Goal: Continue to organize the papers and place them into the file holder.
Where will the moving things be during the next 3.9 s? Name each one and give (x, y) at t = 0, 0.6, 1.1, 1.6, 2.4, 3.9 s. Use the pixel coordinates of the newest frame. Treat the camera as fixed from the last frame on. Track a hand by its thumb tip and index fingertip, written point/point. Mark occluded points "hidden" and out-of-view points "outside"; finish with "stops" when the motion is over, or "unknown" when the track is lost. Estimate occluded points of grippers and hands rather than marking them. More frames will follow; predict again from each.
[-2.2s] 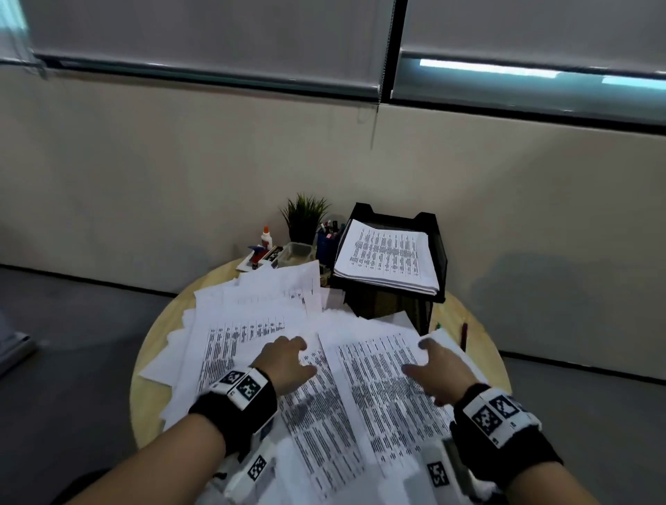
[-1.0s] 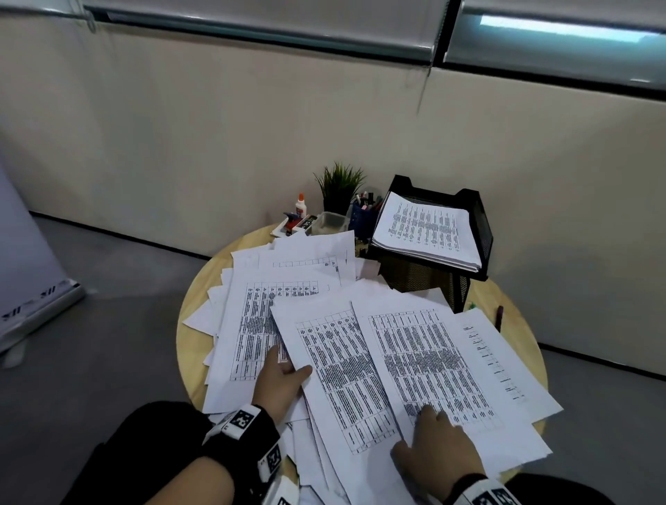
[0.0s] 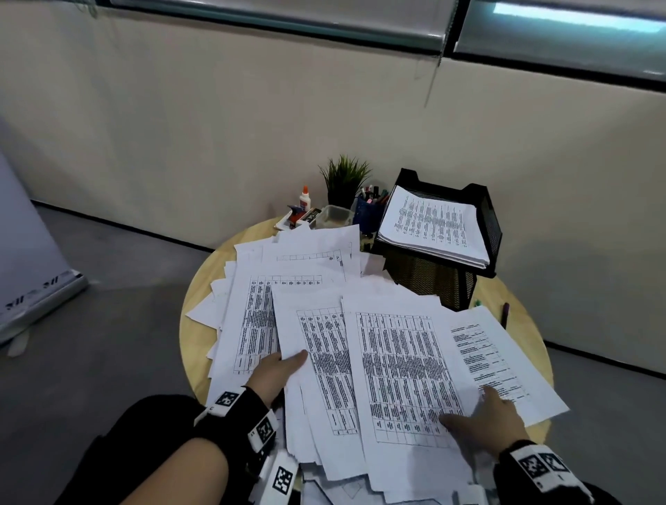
stack of printed papers: (375, 380) (379, 368) (376, 374) (366, 371) (368, 373) (394, 374)
printed sheet with table: hidden hidden (489, 370) (490, 364) (578, 320) (421, 365)
left hand: (314, 349)/(304, 357) (295, 362)/(295, 348) (322, 378)/(319, 367) (310, 388)/(314, 372) (309, 386)/(310, 368) (311, 378)/(312, 365)
right hand: (438, 420)/(484, 398) (465, 425)/(483, 425) (425, 440)/(433, 407) (490, 400)/(519, 406) (627, 353)/(620, 354) (488, 412)/(477, 404)

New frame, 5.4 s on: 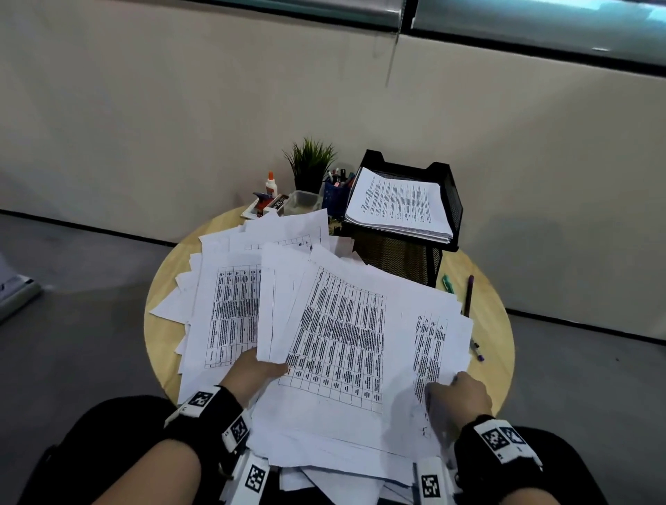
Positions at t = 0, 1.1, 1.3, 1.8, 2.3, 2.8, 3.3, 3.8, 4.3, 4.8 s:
stack of printed papers: (338, 349) (367, 356) (389, 350) (405, 333) (425, 313) (355, 363) (364, 359) (386, 223) (384, 269) (383, 274)
stack of printed papers: (233, 314) (233, 314) (251, 314) (266, 315) (245, 299) stops
left hand: (287, 370)/(288, 351) (268, 348)/(275, 347) (263, 358)/(266, 339) (269, 364)/(269, 337) (302, 315)/(319, 323) (306, 361)/(306, 355) (315, 379)/(315, 350) (329, 259)/(321, 254) (349, 259)/(332, 252) (348, 257)/(339, 238)
right hand: (431, 388)/(446, 394) (414, 386)/(418, 374) (444, 379)/(442, 370) unknown

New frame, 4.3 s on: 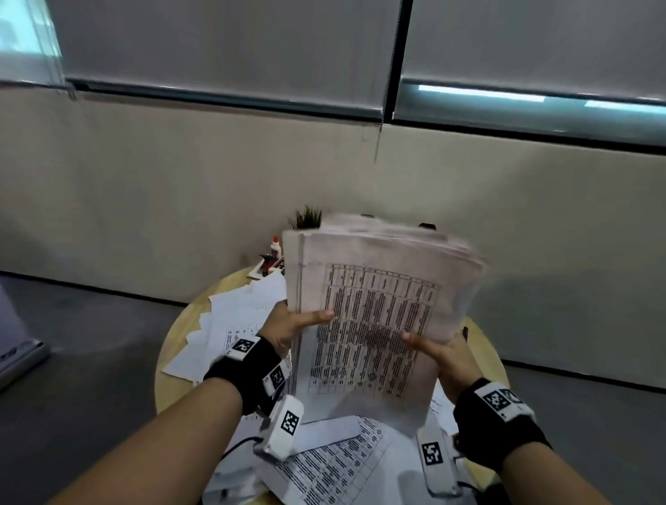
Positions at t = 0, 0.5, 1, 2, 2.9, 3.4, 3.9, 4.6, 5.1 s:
stack of printed papers: (375, 323) (374, 326) (374, 328) (366, 344) (377, 337) (385, 312) (390, 309) (385, 307) (385, 307)
stack of printed papers: (245, 333) (245, 333) (245, 333) (245, 333) (245, 333) (245, 333) (245, 333) (273, 357) (285, 383)
left hand: (343, 315)/(330, 308) (343, 313)/(336, 296) (353, 320)/(337, 304) (348, 380)/(330, 361) (329, 377)/(346, 355) (348, 323)/(340, 312) (357, 311)/(351, 306) (323, 435)/(310, 374) (345, 473)/(332, 412)
right hand: (401, 338)/(406, 313) (404, 317)/(404, 304) (395, 330)/(405, 310) (396, 393)/(396, 389) (420, 376)/(413, 370) (422, 340)/(417, 340) (414, 332)/(417, 331) (388, 424)/(389, 418) (367, 438)/(369, 426)

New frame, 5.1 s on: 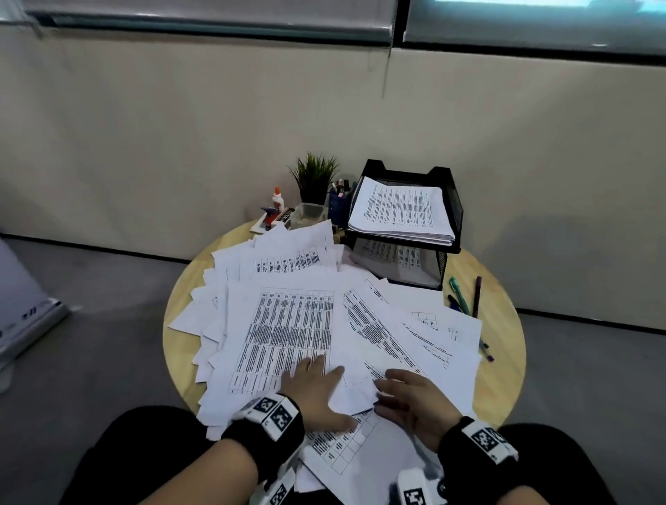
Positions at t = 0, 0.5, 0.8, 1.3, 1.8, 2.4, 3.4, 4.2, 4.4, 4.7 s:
stack of printed papers: (286, 338) (309, 348) (347, 355) (371, 365) (389, 339) (396, 340) (376, 367) (309, 337) (309, 336) (333, 349)
pair of printed sheets: (380, 359) (380, 359) hidden hidden hidden hidden hidden (365, 384) (365, 374) (387, 322)
left hand: (354, 420)/(340, 363) (281, 357)/(254, 347) (316, 373)/(298, 352) (306, 366)/(286, 360) (262, 329)/(250, 332) (268, 335)/(256, 327) (328, 386)/(326, 374) (258, 353)/(253, 349) (256, 357)/(253, 353) (278, 373)/(272, 364)
right hand: (375, 387)/(377, 375) (370, 392)/(368, 379) (377, 392)/(372, 381) (403, 382)/(407, 374) (426, 375)/(416, 357) (430, 383)/(427, 369) (419, 408)/(425, 390) (428, 394)/(426, 390) (443, 362)/(444, 364) (505, 301)/(506, 306)

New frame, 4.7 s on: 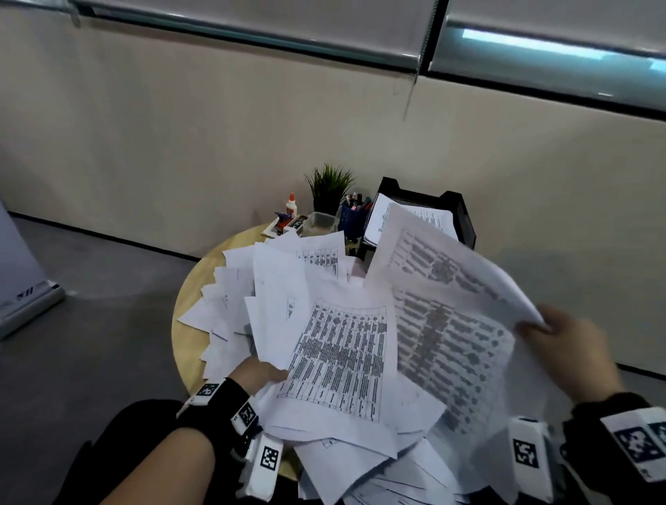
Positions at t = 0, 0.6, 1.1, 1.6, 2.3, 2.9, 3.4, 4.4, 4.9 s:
stack of printed papers: (335, 359) (317, 391) (341, 383) (330, 386) (327, 390) (330, 388) (350, 381) (384, 334) (415, 266)
pair of printed sheets: (447, 333) (400, 321) (356, 374) hidden hidden hidden hidden hidden hidden
printed sheet with table: hidden hidden hidden (431, 374) (433, 368) (471, 272) (361, 370) hidden hidden
left hand: (285, 377)/(278, 367) (293, 374)/(291, 371) (304, 359)/(289, 363) (303, 370)/(289, 372) (298, 369)/(273, 368) (294, 375)/(288, 379) (300, 349)/(281, 360) (333, 351)/(324, 314) (362, 261)/(348, 250)
right hand: (520, 326)/(521, 332) (482, 342)/(478, 337) (439, 399)/(444, 388) (437, 398)/(447, 384) (465, 348)/(458, 346) (548, 248)/(540, 253) (432, 393)/(443, 397) (429, 358)/(409, 338) (446, 282)/(444, 279)

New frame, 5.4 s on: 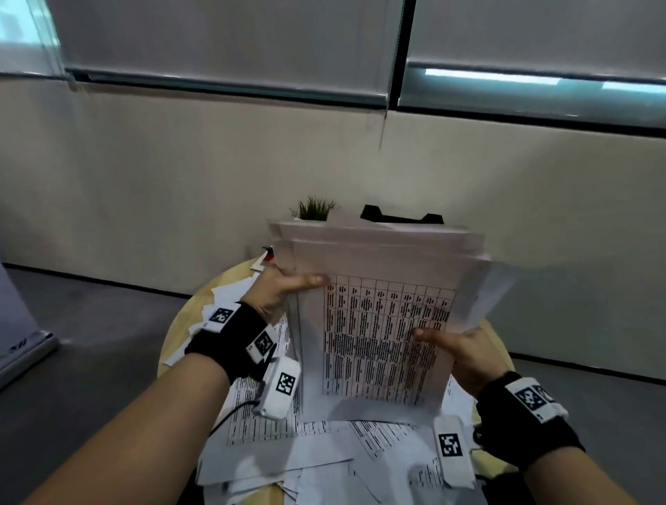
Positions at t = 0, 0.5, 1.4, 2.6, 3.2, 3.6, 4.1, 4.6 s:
stack of printed papers: (380, 328) (383, 322) (393, 283) (403, 323) (416, 329) (416, 331) (422, 306) (413, 318)
left hand: (330, 286)/(328, 263) (330, 290)/(329, 273) (354, 261)/(337, 249) (364, 276)/(353, 261) (369, 211)/(347, 213) (369, 233)/(348, 224) (373, 274)/(371, 285) (365, 316)/(359, 310)
right hand: (415, 332)/(419, 332) (427, 328)/(417, 311) (423, 274)/(432, 260) (438, 306)/(441, 291) (447, 312)/(447, 292) (459, 305)/(452, 290) (441, 315)/(446, 308) (427, 347)/(434, 331)

